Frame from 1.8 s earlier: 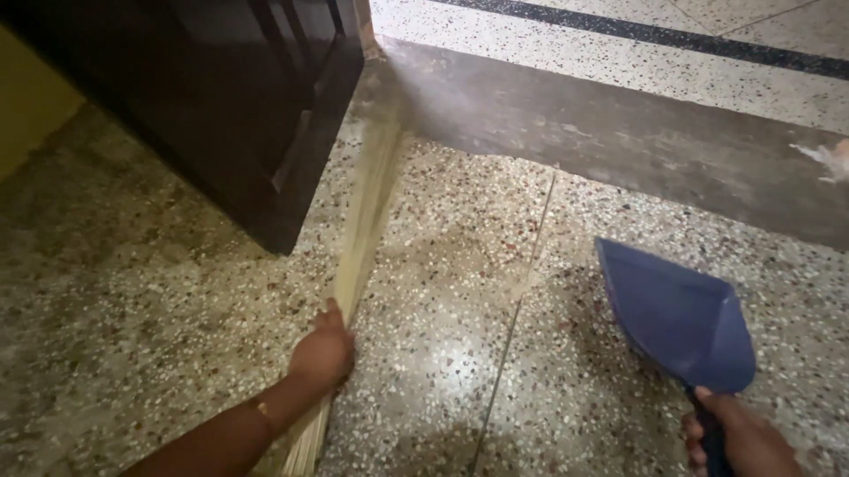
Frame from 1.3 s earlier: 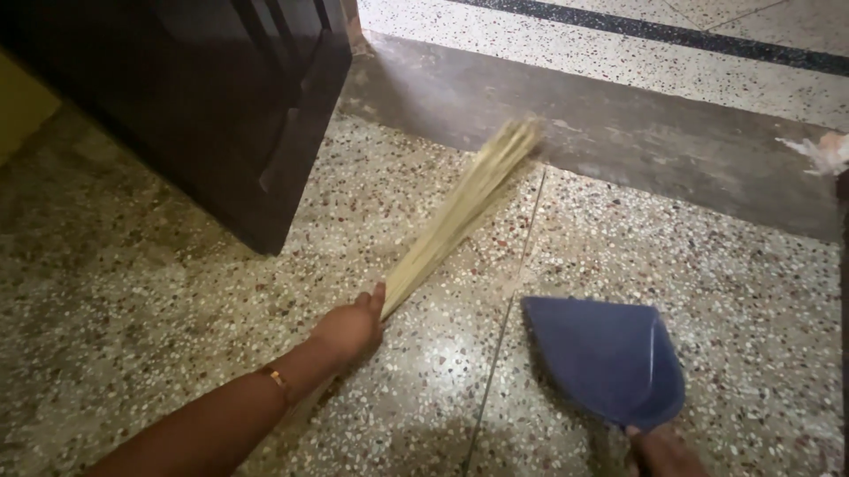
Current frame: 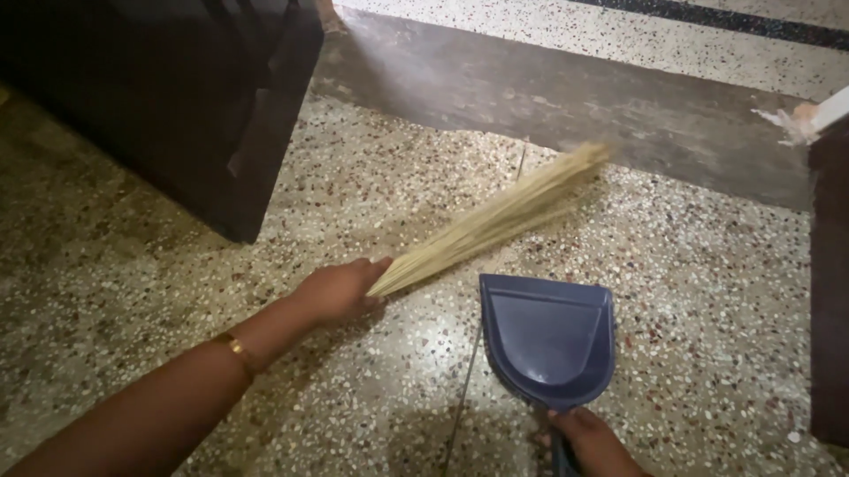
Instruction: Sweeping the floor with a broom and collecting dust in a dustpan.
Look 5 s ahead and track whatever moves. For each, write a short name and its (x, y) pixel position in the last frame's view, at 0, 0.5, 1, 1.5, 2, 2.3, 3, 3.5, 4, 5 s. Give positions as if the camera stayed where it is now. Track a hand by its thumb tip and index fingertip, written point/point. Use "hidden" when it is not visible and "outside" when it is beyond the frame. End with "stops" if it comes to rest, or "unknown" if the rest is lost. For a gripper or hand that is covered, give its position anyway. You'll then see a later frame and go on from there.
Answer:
straw stick broom: (405, 273) (384, 229) (367, 282) (377, 266) (500, 216) (459, 254) (350, 279) (337, 325) (319, 335) (293, 318)
blue plastic dustpan: (547, 341) (565, 352) (595, 332) (593, 326) (649, 369) (640, 356) (595, 323) (583, 314) (582, 315) (583, 354)
left hand: (378, 302)/(388, 257) (381, 251)/(368, 212) (348, 318)/(347, 274) (354, 303)/(357, 259) (467, 238)/(476, 214) (425, 271)/(444, 240) (325, 312)/(326, 274) (323, 357)/(327, 318) (302, 365)/(313, 332) (260, 368)/(270, 306)
right hand: (555, 415)/(552, 422) (592, 422)/(591, 428) (638, 397)/(638, 415) (634, 387)/(638, 412) (673, 466)/(662, 437) (662, 428)/(659, 448) (642, 380)/(648, 406) (623, 367)/(631, 396) (619, 369)/(624, 393) (629, 426)/(632, 443)

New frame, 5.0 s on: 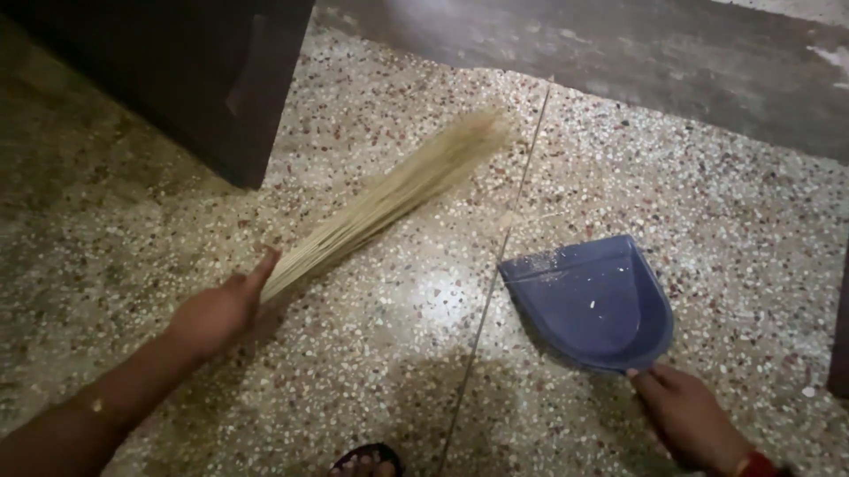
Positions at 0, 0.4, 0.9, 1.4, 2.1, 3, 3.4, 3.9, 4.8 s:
straw stick broom: (299, 265) (325, 314) (287, 312) (328, 347) (321, 323) (307, 347) (348, 243) (413, 236) (451, 226)
blue plastic dustpan: (592, 305) (558, 300) (567, 296) (577, 302) (578, 316) (583, 317) (582, 315) (617, 318) (653, 329)
left hand: (267, 314)/(274, 253) (291, 371)/(298, 311) (270, 365)/(274, 303) (293, 389)/(313, 330) (289, 363)/(308, 302) (279, 377)/(305, 321) (328, 284)/(335, 230) (391, 268)/(405, 214) (425, 256)/(443, 207)
right hand: (634, 374)/(636, 390) (595, 363)/(603, 387) (606, 358)/(612, 381) (620, 364)/(629, 392) (622, 389)/(629, 410) (623, 386)/(628, 405) (627, 392)/(628, 406) (655, 391)/(654, 412) (689, 410)/(686, 423)

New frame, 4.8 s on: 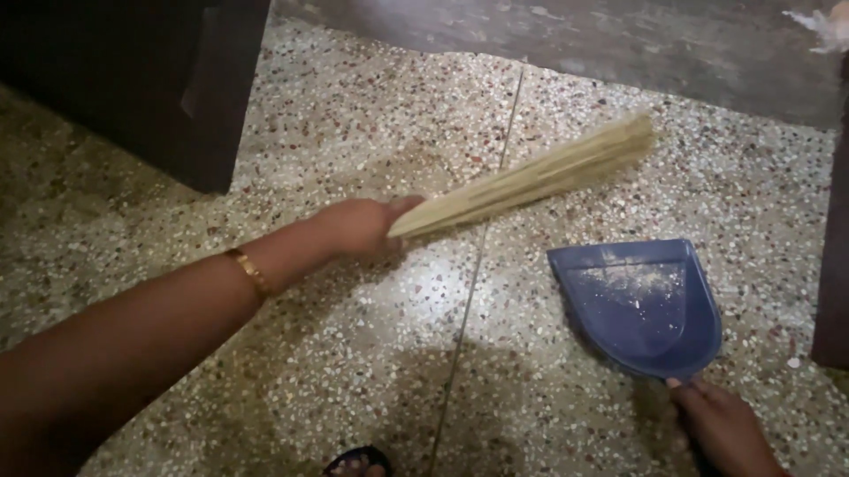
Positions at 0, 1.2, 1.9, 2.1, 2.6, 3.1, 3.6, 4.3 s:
straw stick broom: (427, 216) (484, 215) (573, 202) (585, 232) (542, 201) (508, 234) (418, 243) (418, 262)
blue plastic dustpan: (638, 307) (699, 330) (728, 324) (750, 326) (750, 323) (752, 326) (675, 343) (672, 336)
left hand: (402, 249)/(419, 196) (452, 241)/(477, 197) (542, 233)/(558, 186) (553, 253)/(580, 207) (513, 237)/(546, 187) (481, 271)/(512, 222) (403, 276)/(416, 224) (409, 299)/(417, 248)
right hand: (675, 385)/(673, 398) (731, 404)/(728, 423) (759, 403)/(756, 421) (776, 404)/(769, 420) (771, 400)/(763, 418) (788, 410)/(784, 436) (737, 429)/(737, 430) (729, 422)/(725, 426)

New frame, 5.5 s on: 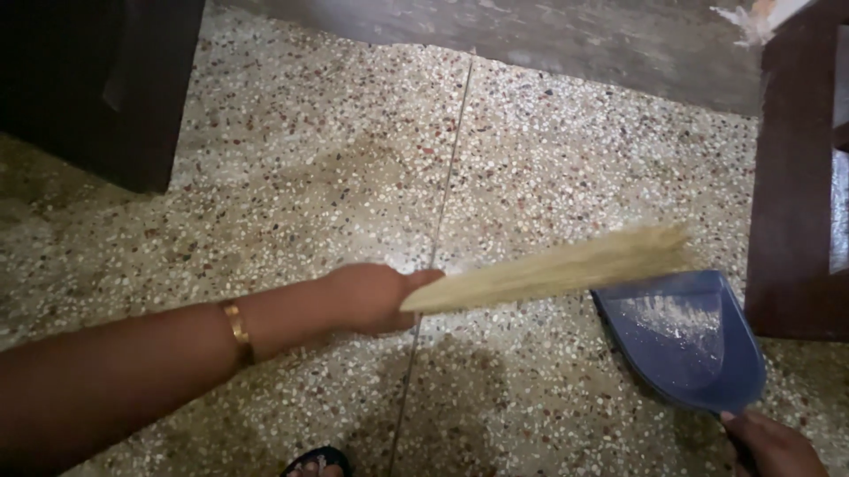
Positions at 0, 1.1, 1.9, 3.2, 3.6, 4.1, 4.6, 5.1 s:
straw stick broom: (448, 293) (317, 311) (314, 339) (271, 342) (289, 375) (289, 381) (268, 303) (293, 349)
blue plastic dustpan: (681, 338) (569, 303) (581, 311) (527, 304) (527, 312) (528, 312) (522, 305) (522, 306)
left hand: (405, 318)/(438, 270) (297, 344)/(308, 289) (278, 373)/(314, 313) (247, 390)/(244, 328) (260, 426)/(284, 353) (259, 425)/(281, 354) (260, 339)/(249, 285) (274, 394)/(289, 328)
right hand: (731, 417)/(729, 428) (619, 369)/(622, 386) (629, 377)/(635, 390) (583, 368)/(587, 383) (578, 370)/(585, 386) (581, 369)/(589, 386) (580, 370)/(589, 389) (578, 370)/(582, 377)

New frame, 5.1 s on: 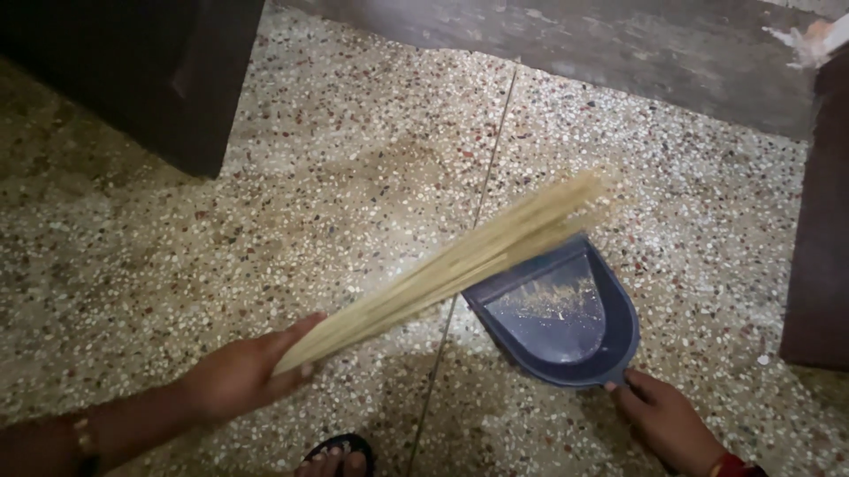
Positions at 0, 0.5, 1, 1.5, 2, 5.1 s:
straw stick broom: (332, 335) (371, 241) (412, 236) (457, 200) (675, 63) hidden
blue plastic dustpan: (557, 314) (567, 295) (549, 302) stops
left hand: (312, 376)/(328, 316) (371, 280)/(359, 231) (411, 263)/(413, 248) (457, 208)/(476, 204) (496, 132)/(509, 127) (445, 206)/(443, 217)
right hand: (607, 386)/(611, 393) (611, 372)/(614, 369) (586, 311)/(591, 274) (478, 218)/(474, 145) (594, 66)/(603, 82) unknown

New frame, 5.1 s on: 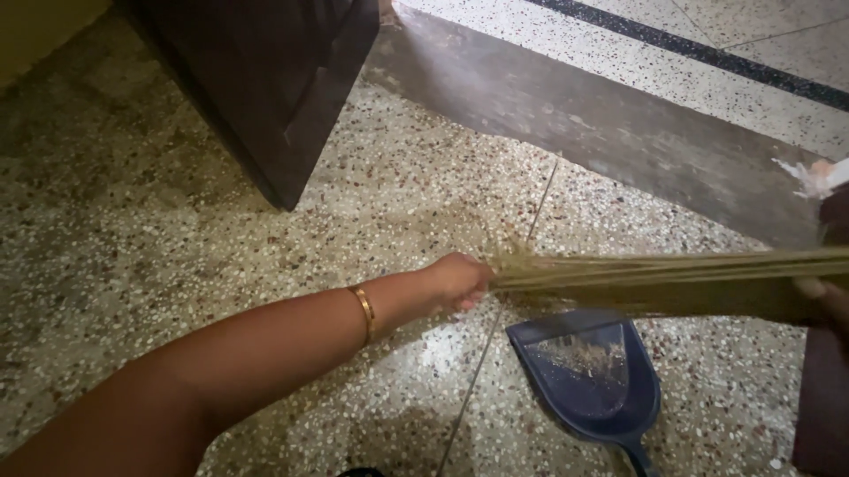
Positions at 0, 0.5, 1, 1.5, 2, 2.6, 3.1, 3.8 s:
straw stick broom: hidden hidden hidden (808, 281) (834, 257) outside (629, 287) (426, 279)
left hand: (493, 275)/(488, 284) (491, 272)/(488, 279) (483, 268)/(479, 279) (479, 265)/(476, 272) (479, 265)/(477, 273) (477, 265)/(476, 273) (531, 231)/(562, 272) (423, 323)/(427, 292)

